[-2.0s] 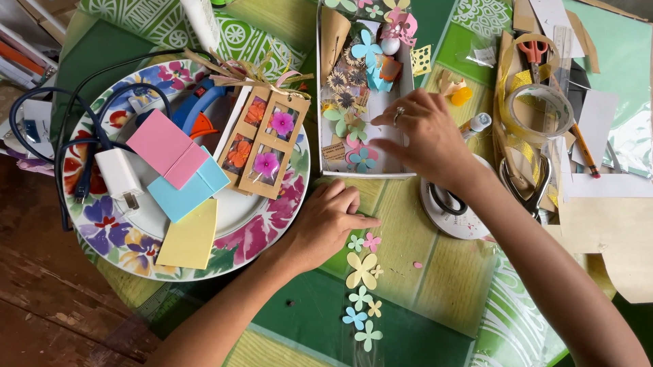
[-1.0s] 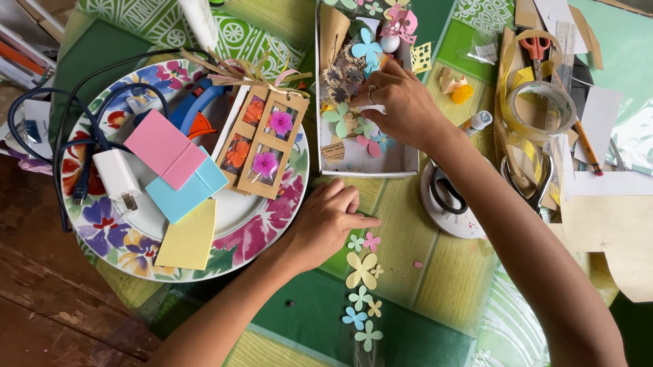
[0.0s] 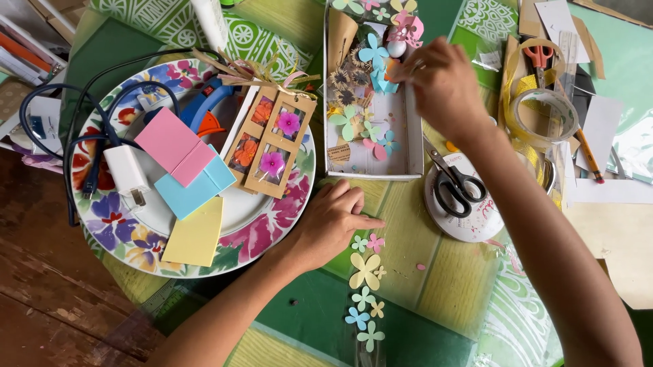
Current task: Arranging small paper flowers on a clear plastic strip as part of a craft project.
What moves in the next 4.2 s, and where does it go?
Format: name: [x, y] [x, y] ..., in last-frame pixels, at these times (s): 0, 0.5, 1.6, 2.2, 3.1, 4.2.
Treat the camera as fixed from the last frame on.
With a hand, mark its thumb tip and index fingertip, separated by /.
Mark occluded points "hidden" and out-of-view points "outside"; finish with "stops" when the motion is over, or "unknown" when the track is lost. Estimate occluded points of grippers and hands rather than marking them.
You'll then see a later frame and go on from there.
clear plastic strip with paper flowers: [364, 291] [364, 291] [362, 289] [363, 290] [372, 294] [374, 305]
left hand: [356, 214]/[385, 219] [357, 215]/[386, 219] [363, 217]/[376, 226] [363, 217]/[375, 225] [372, 217]/[385, 226] [380, 224]/[397, 229]
right hand: [426, 76]/[395, 82] [428, 96]/[397, 103] [449, 137]/[451, 122] [450, 148]/[461, 122] [391, 226]/[384, 220] [394, 220]/[391, 229]

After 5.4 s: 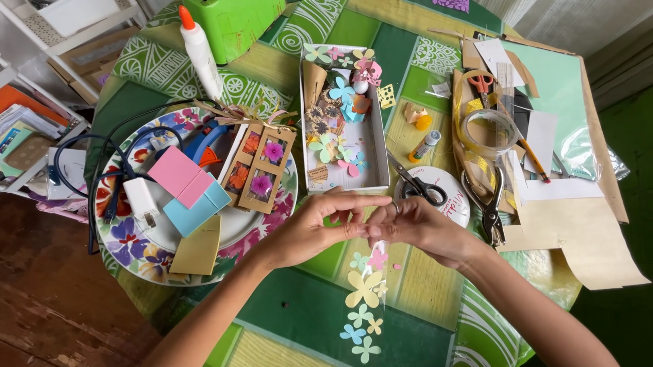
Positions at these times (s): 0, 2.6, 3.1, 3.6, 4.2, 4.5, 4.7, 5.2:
clear plastic strip with paper flowers: [363, 306] [372, 259] [366, 253] [366, 253] [359, 257] [351, 280] [349, 286] [360, 310]
right hand: [369, 231]/[361, 236] [376, 159]/[375, 149] [368, 162]/[369, 162] [372, 162]/[370, 159] [373, 188]/[368, 190] [378, 259]/[371, 255] [381, 285]/[376, 282] [392, 365]/[385, 352]

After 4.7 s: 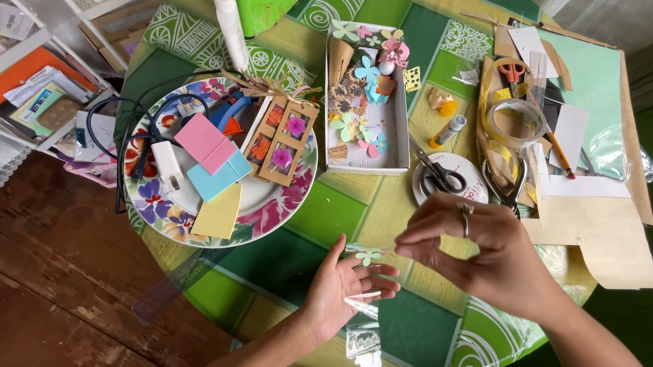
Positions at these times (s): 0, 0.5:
clear plastic strip with paper flowers: [365, 257] [375, 280]
right hand: [402, 252]/[398, 248] [407, 325]/[402, 312]

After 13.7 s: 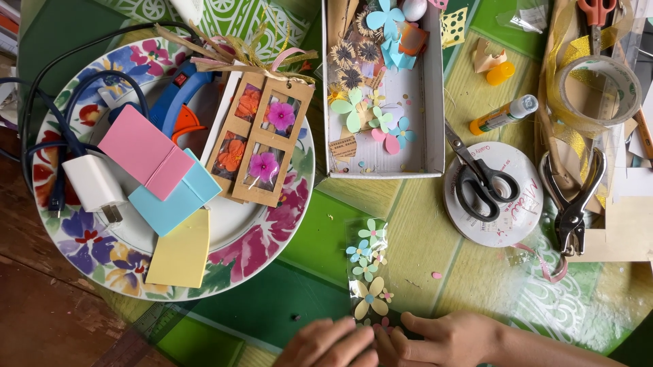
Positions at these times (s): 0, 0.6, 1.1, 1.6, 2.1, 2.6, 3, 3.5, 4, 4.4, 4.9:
clear plastic strip with paper flowers: [368, 277] [376, 283] [378, 283] [376, 282] [380, 288] [378, 280] [377, 280] [373, 270] [374, 284] [380, 314] [381, 321]
left hand: outside/[381, 347] [384, 285]/[390, 240] [390, 285]/[387, 235] [380, 267]/[387, 222] [392, 281]/[398, 233] [371, 293]/[384, 250] [374, 304]/[382, 250] [380, 314]/[402, 270] [407, 273]/[404, 221] stops
right hand: [393, 346]/[376, 336] [398, 344]/[377, 341] [399, 342]/[376, 338] [397, 344]/[377, 337] [396, 346]/[377, 336] [399, 345]/[376, 338] [397, 346]/[377, 338] [398, 348]/[378, 335] [401, 349]/[376, 337] [402, 344]/[379, 343] [404, 358]/[385, 356]

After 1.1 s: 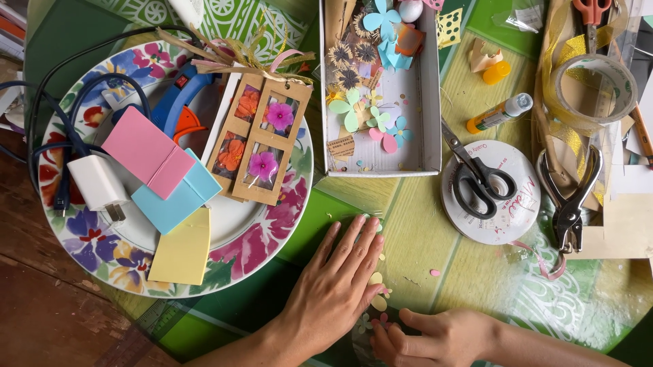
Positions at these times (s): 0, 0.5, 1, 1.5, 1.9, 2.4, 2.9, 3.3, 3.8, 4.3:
clear plastic strip with paper flowers: [375, 282] [373, 281] [378, 287] [375, 279] [374, 280] [370, 269] [371, 284] [377, 313] [378, 320] [379, 321]
left hand: [387, 284]/[383, 235] [377, 267]/[383, 222] [389, 281]/[395, 233] [368, 292]/[381, 249] [371, 304]/[378, 249] [377, 314]/[399, 269] [404, 272]/[400, 220] [404, 269]/[400, 215] stops
right hand: [396, 341]/[374, 337] [394, 343]/[374, 336] [393, 345]/[374, 335] [396, 343]/[373, 337] [394, 345]/[375, 337] [396, 346]/[376, 335] [398, 348]/[374, 336] [399, 343]/[377, 342] [401, 357]/[383, 355] [408, 354]/[383, 353]

